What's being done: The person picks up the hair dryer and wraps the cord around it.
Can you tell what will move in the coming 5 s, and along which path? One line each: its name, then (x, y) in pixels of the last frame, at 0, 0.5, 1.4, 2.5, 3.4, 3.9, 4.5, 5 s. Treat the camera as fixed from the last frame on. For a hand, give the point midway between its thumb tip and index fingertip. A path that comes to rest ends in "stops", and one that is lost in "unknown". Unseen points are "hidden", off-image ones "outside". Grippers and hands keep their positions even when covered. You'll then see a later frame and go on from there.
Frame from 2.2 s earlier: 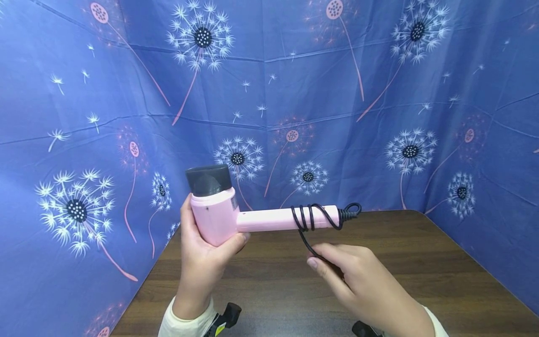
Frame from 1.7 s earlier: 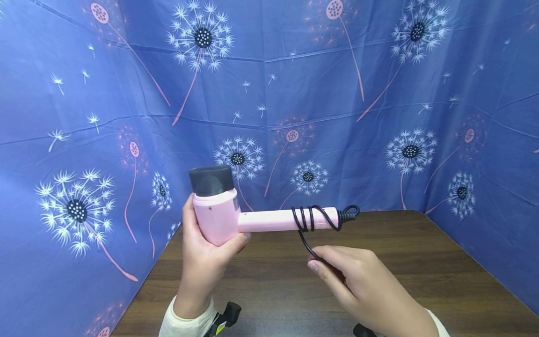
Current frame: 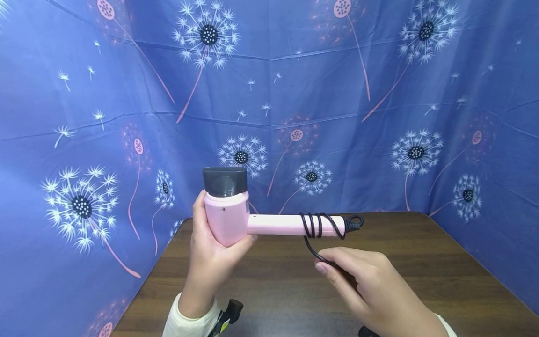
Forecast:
pink hair dryer with black cord: (253, 224) (256, 225) (265, 233) (267, 249) (269, 262) (269, 265) (269, 261) (265, 261)
left hand: (238, 214) (241, 214) (249, 220) (255, 232) (257, 241) (257, 243) (255, 239) (253, 241)
right hand: (323, 269) (327, 268) (334, 260) (331, 270) (337, 281) (337, 279) (335, 266) (335, 265)

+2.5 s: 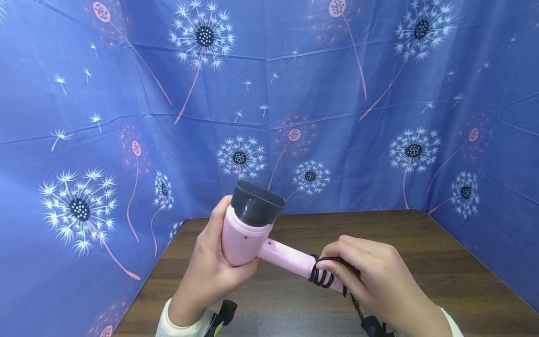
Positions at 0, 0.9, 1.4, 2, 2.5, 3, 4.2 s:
pink hair dryer with black cord: (264, 248) (267, 262) (266, 264) (266, 261) (263, 261) (259, 254) (253, 233)
left hand: (252, 232) (254, 241) (254, 243) (252, 238) (250, 240) (245, 235) (238, 222)
right hand: (328, 269) (333, 279) (334, 277) (332, 264) (332, 263) (332, 257) (330, 262)

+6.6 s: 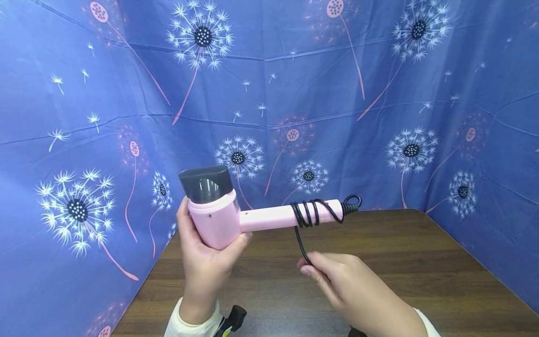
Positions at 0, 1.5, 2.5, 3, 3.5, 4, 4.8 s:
pink hair dryer with black cord: (245, 221) (253, 224) (261, 233) (263, 238) (267, 245) (264, 252) (267, 259)
left hand: (228, 213) (235, 216) (245, 221) (247, 225) (252, 230) (251, 234) (255, 240)
right hand: (307, 274) (323, 270) (330, 260) (333, 257) (333, 264) (332, 266) (332, 261)

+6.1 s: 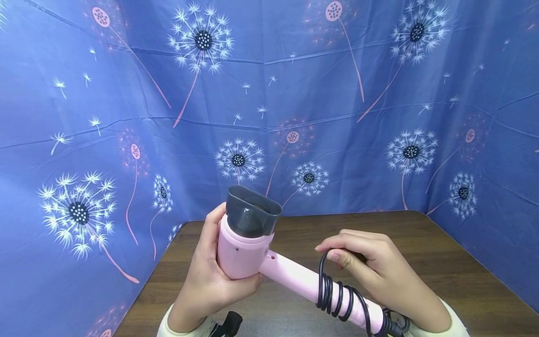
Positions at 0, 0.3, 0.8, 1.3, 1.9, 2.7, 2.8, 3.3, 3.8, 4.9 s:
pink hair dryer with black cord: (268, 263) (266, 263) (262, 256) (259, 249) (255, 238) (251, 232) (251, 231) (248, 229) (247, 227) (248, 223)
left hand: (253, 243) (252, 242) (247, 237) (244, 233) (237, 226) (232, 220) (231, 219) (230, 219) stops
right hand: (332, 256) (330, 254) (320, 254) (320, 255) (325, 268) (311, 261) (311, 262) (312, 262) (313, 267) (314, 272)

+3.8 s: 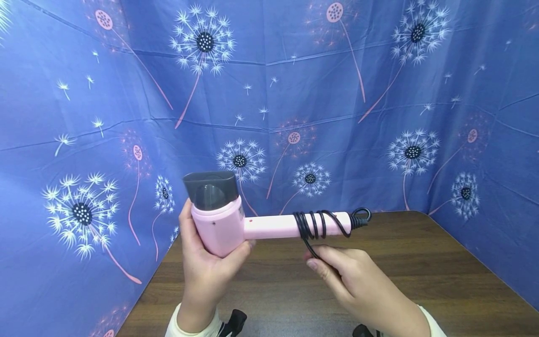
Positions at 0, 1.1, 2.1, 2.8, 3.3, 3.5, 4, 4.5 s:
pink hair dryer with black cord: (249, 227) (250, 223) (252, 223) (260, 234) (267, 242) (269, 244) (273, 251) (274, 256)
left hand: (232, 219) (231, 216) (236, 215) (247, 222) (255, 228) (257, 230) (261, 234) (262, 237)
right hand: (315, 268) (316, 272) (325, 266) (337, 258) (343, 253) stops

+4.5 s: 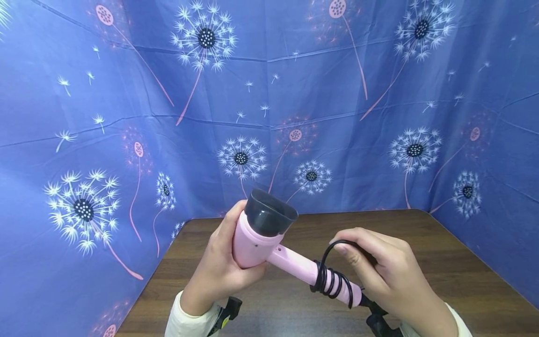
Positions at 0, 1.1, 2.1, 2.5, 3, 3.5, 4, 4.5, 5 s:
pink hair dryer with black cord: (275, 254) (269, 260) (263, 259) (256, 247) (253, 235) (253, 230) (253, 227) stops
left hand: (263, 235) (257, 239) (247, 238) (240, 230) (235, 222) (234, 218) (235, 215) stops
right hand: (342, 248) (339, 246) (324, 249) (316, 257) (312, 262) (308, 269) (309, 274) (312, 282) (309, 278)

